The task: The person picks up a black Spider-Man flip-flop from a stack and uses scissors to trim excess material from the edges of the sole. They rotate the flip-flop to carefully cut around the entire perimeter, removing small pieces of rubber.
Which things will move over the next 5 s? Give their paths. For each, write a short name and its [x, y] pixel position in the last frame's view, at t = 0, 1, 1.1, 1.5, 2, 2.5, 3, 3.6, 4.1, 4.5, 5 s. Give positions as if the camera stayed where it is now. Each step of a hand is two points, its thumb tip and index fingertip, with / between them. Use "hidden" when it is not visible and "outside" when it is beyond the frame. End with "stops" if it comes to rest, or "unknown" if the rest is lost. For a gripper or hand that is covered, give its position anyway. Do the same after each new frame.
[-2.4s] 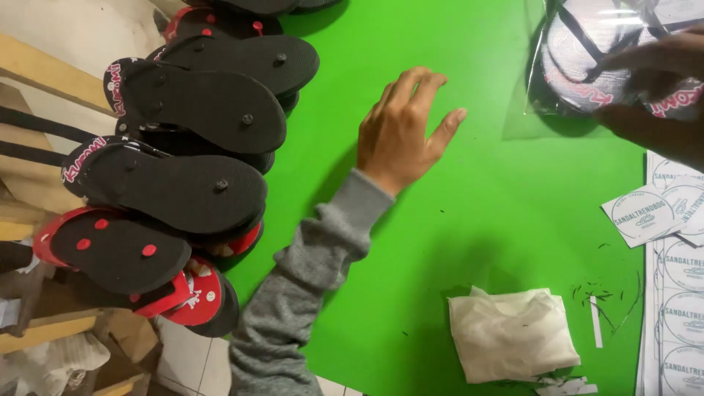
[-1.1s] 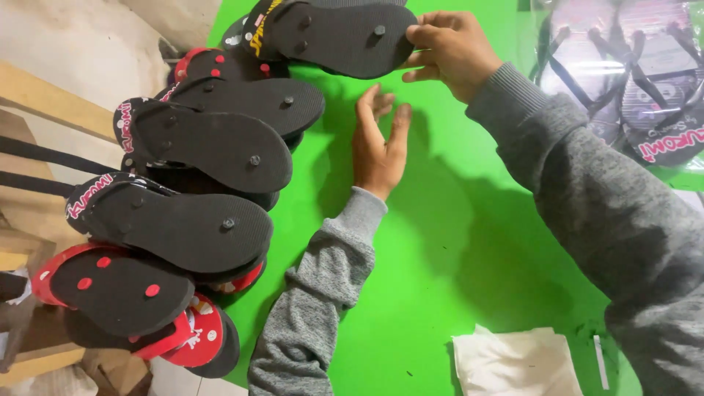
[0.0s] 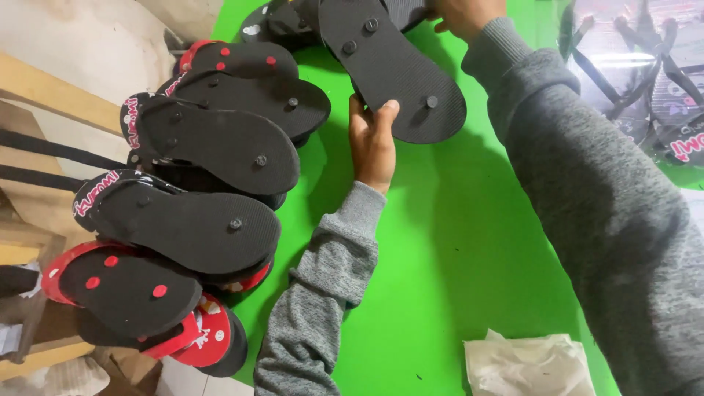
black Spider-Man flip-flop: [368, 22] [439, 107] [457, 118] [470, 138] [495, 179] [540, 223] [560, 207] [531, 207] [520, 224] [527, 231] [527, 231]
black Spider-Man flip-flop: [394, 68] [518, 174] [537, 190] [573, 222] outside [521, 183] [508, 193] [460, 200] [454, 222] [463, 227] [466, 226]
left hand: [395, 103]/[386, 90] [406, 114]/[434, 96] [418, 116]/[439, 104] [444, 134]/[445, 135] [466, 151]/[474, 139] [451, 167]/[481, 161] [484, 179]/[488, 170] [450, 185]/[419, 146] [415, 213]/[407, 197] [462, 220]/[440, 163] [467, 219]/[445, 163]
right hand: [431, 11]/[430, 21] [531, 163]/[499, 123] [550, 194]/[523, 138] [634, 292]/[600, 258] outside [525, 134]/[538, 97] [581, 213]/[586, 125] [542, 218]/[562, 165] [551, 216]/[546, 186] [545, 334]/[550, 303] [549, 385]/[532, 356]

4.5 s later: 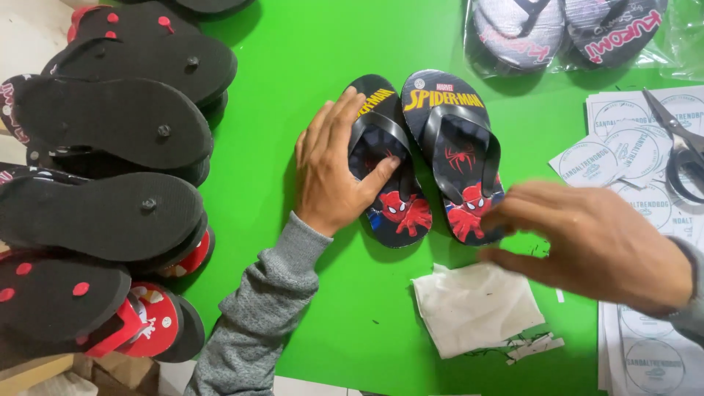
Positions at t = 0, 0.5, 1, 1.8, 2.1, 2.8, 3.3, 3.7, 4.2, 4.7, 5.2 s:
black Spider-Man flip-flop: [454, 157] [454, 157] [454, 157] [454, 157] [454, 157] [454, 157] [454, 157] [467, 161] [474, 123] [470, 141] [446, 134]
black Spider-Man flip-flop: [385, 162] [393, 162] [396, 160] [414, 172] [410, 169] [424, 154] stops
folded white cloth: [477, 308] [481, 302] [483, 337] [635, 311] stops
black-handled scissors: [682, 143] [682, 143] [682, 143] [685, 150] [685, 146] [691, 143] [601, 172] [602, 178] [611, 180] [652, 184] [634, 190]
left hand: [395, 159]/[363, 102] [400, 158]/[369, 102] [387, 154]/[369, 102] [438, 152]/[408, 88] [444, 157]/[419, 98] [449, 156]/[424, 118] [452, 162]/[431, 111] [454, 139]/[444, 84] [440, 111]/[456, 66] [499, 164]/[437, 83] [450, 143]/[388, 62]
right hand: [485, 257]/[488, 226] [498, 304]/[480, 281] [507, 350]/[485, 335] [685, 191]/[702, 154] [685, 184]/[697, 142] [649, 199]/[631, 137] [532, 221]/[524, 177] [530, 226]/[532, 189] [534, 215]/[558, 165] [560, 201]/[598, 180] [539, 226]/[577, 186]

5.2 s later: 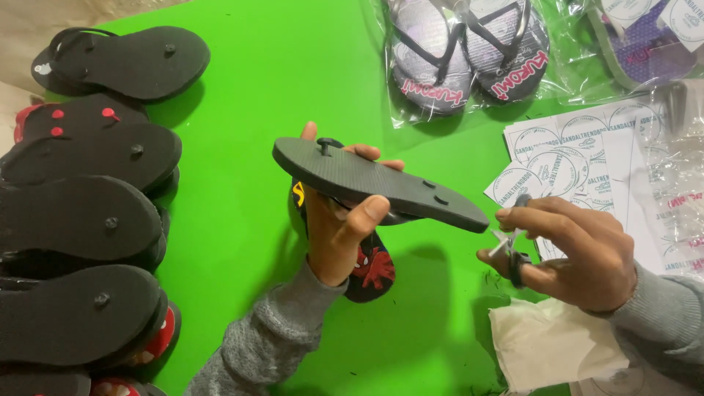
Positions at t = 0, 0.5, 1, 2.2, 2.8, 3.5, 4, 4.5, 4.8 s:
black Spider-Man flip-flop: [380, 185] [368, 184] [371, 186] [380, 184] [407, 178] [414, 205] [467, 256] [510, 169] [507, 162]
black-handled scissors: [513, 242] [507, 236] [503, 242] [500, 236] [537, 228] [519, 243] [550, 209] [625, 158] [618, 158]
left hand: [379, 198]/[316, 128] [353, 195]/[324, 129] [357, 196]/[332, 137] [371, 197]/[329, 148] [390, 185]/[340, 139] [403, 199]/[376, 151] [473, 271]/[450, 207] [438, 231]/[434, 198] [427, 213]/[419, 194]
right hand: [483, 255]/[504, 215] [487, 250]/[508, 219] [485, 251]/[500, 223] [477, 254]/[500, 222] [508, 246]/[498, 220] [492, 264]/[481, 229] [516, 235]/[512, 214] [580, 162]/[561, 151] [573, 169]/[563, 149]

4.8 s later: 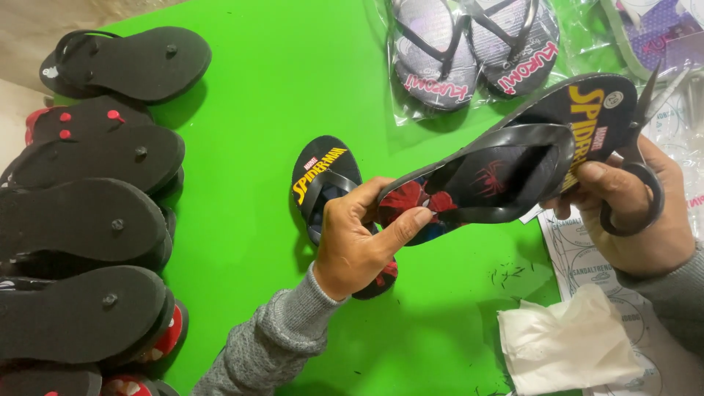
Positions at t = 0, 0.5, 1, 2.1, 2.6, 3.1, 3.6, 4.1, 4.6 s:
black Spider-Man flip-flop: [513, 160] [484, 176] [508, 219] [380, 192] [388, 193] [388, 192] [392, 191] stops
black-handled scissors: [631, 154] [635, 143] [640, 152] [507, 245] [503, 247] stops
left hand: [428, 214]/[421, 195] [404, 200]/[397, 192] [433, 253]/[443, 240] [441, 237]/[428, 192] [449, 245]/[425, 189] [447, 245]/[419, 188] stops
right hand: [583, 166]/[573, 145] [575, 174]/[582, 137] [583, 192]/[592, 140] [514, 266]/[512, 225] [510, 271]/[509, 230] [497, 270]/[503, 229] [510, 271]/[504, 231] [501, 268]/[504, 228] [508, 262]/[506, 228]

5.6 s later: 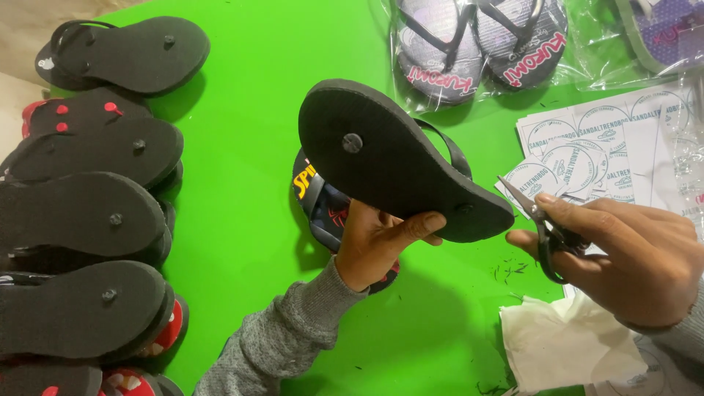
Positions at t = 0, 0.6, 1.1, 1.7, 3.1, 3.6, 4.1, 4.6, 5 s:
black Spider-Man flip-flop: [396, 165] [402, 169] [411, 174] [415, 177] [397, 164] [397, 162] [395, 161] [395, 162] [403, 164]
black-handled scissors: [541, 220] [526, 224] [522, 232] [521, 234] [532, 217] [528, 217] [523, 217] stops
left hand: [436, 223]/[417, 159] [434, 225]/[413, 163] [440, 230]/[422, 169] [443, 232]/[429, 172] [431, 220]/[408, 157] [434, 215]/[421, 168] [431, 212]/[417, 166] [432, 213]/[421, 167] [436, 217]/[425, 171]
right hand: [518, 241]/[543, 203] [515, 267]/[525, 212] [512, 273]/[520, 220] [507, 280]/[522, 224] [516, 269]/[526, 204] [504, 241]/[542, 212] [498, 238]/[536, 213] [501, 236]/[534, 213] [502, 231]/[534, 214]

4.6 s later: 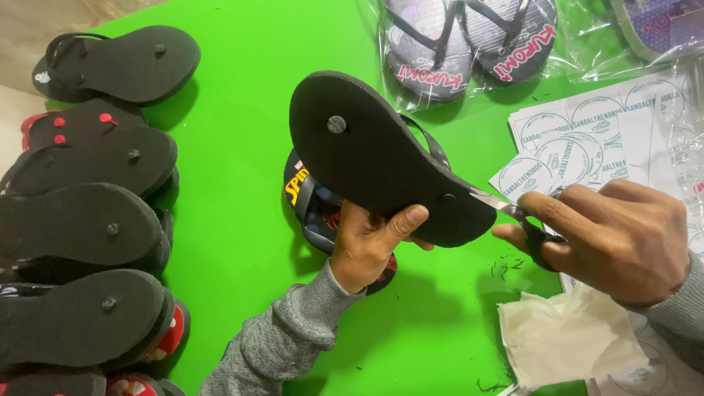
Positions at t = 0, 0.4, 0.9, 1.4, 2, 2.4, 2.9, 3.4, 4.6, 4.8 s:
black Spider-Man flip-flop: [385, 162] [393, 164] [398, 163] [394, 159] [392, 159] [453, 182] [456, 177] [390, 195] stops
black-handled scissors: [517, 212] [515, 216] [511, 215] [512, 209] [515, 213] [571, 190] [573, 210] [523, 237] [510, 243] [509, 244]
left hand: [423, 212]/[412, 166] [428, 216]/[416, 170] [432, 218]/[427, 178] [426, 213]/[407, 162] [425, 214]/[409, 164] [425, 215]/[429, 162] [427, 248]/[433, 182] [425, 230]/[394, 164] [415, 228]/[395, 161] [420, 231]/[395, 162]
right hand: [495, 232]/[528, 208] [496, 227]/[527, 209] [492, 231]/[515, 193] [492, 234]/[512, 194] [499, 222]/[521, 207] [527, 195]/[550, 146] [546, 201]/[556, 186] [497, 258]/[519, 204] [496, 254]/[515, 221] [494, 254]/[515, 223]

